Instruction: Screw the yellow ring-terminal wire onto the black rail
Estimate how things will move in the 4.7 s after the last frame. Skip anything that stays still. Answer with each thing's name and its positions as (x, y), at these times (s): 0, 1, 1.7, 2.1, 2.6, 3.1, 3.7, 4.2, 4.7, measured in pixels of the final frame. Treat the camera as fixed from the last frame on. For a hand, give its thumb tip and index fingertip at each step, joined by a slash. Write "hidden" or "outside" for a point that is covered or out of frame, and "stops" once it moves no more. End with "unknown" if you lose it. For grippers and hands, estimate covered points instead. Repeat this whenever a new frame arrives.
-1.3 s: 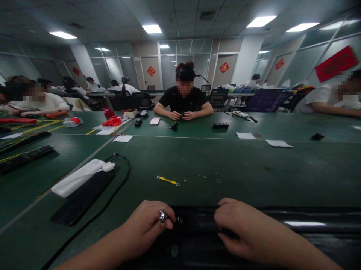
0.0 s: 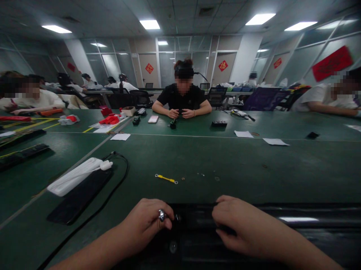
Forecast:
small silver wrench: (163, 215) (163, 214) (158, 207) (159, 208) (160, 211) stops
left hand: (169, 218)/(172, 224) (168, 218)/(171, 223) (163, 209)/(167, 214) (165, 212)/(168, 217) (167, 216)/(170, 219) (166, 214)/(168, 222) (167, 214)/(170, 219) (166, 215)/(169, 221) (166, 216)/(169, 224)

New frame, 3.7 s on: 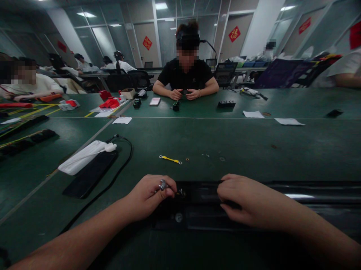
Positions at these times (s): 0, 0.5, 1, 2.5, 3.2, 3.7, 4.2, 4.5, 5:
yellow ring-terminal wire: (174, 194) hidden hidden (172, 193) (162, 192) stops

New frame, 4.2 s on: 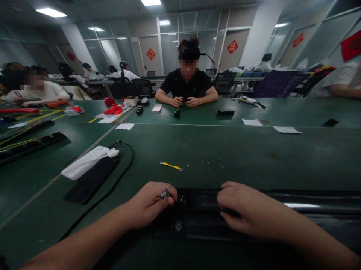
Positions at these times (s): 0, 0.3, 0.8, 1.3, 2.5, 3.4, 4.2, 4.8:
right hand: (225, 215)/(228, 219) (225, 216)/(228, 219) (225, 215)/(228, 219) (225, 215)/(229, 219) (225, 216)/(228, 219) (225, 216)/(228, 219) (232, 216)/(230, 219) (234, 213)/(232, 217)

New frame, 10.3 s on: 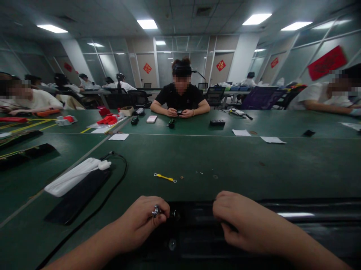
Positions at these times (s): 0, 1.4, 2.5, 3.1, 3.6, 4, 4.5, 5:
small silver wrench: (158, 211) (161, 212) (157, 211) (185, 211) (197, 194) (200, 205) (198, 208) (201, 211)
yellow ring-terminal wire: hidden hidden hidden (158, 218) (167, 219) (173, 219) (170, 216) (170, 216)
left hand: (165, 215)/(166, 222) (167, 216)/(168, 221) (165, 216)/(166, 220) (169, 228)/(171, 215) (168, 214)/(171, 217) (166, 227)/(174, 221) (161, 231)/(173, 222) (163, 229)/(169, 232)
right hand: (228, 227)/(226, 230) (227, 227)/(225, 230) (210, 229)/(199, 216) (179, 218)/(176, 219) (185, 199)/(185, 211) (189, 204)/(186, 218) (193, 208)/(191, 218) (196, 216)/(192, 222)

